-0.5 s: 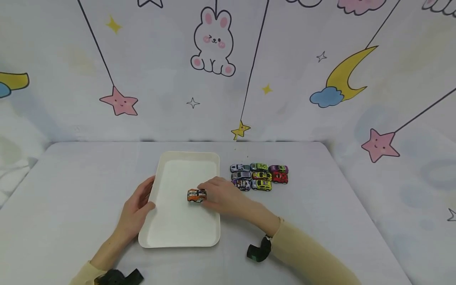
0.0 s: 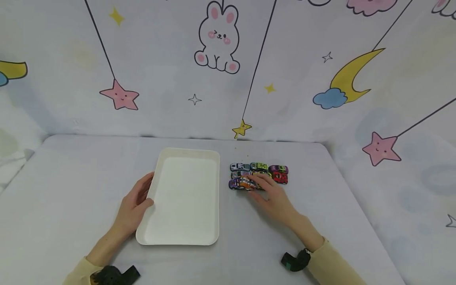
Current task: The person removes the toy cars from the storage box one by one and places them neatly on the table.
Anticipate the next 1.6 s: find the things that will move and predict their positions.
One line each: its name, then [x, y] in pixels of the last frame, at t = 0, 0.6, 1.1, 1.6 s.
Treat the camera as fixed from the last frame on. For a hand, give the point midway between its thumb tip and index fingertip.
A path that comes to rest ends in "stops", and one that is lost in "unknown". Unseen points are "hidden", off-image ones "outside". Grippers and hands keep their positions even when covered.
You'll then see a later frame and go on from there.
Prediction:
orange and white toy car: [249, 183] [279, 184] stops
right hand: [251, 186] [282, 184] stops

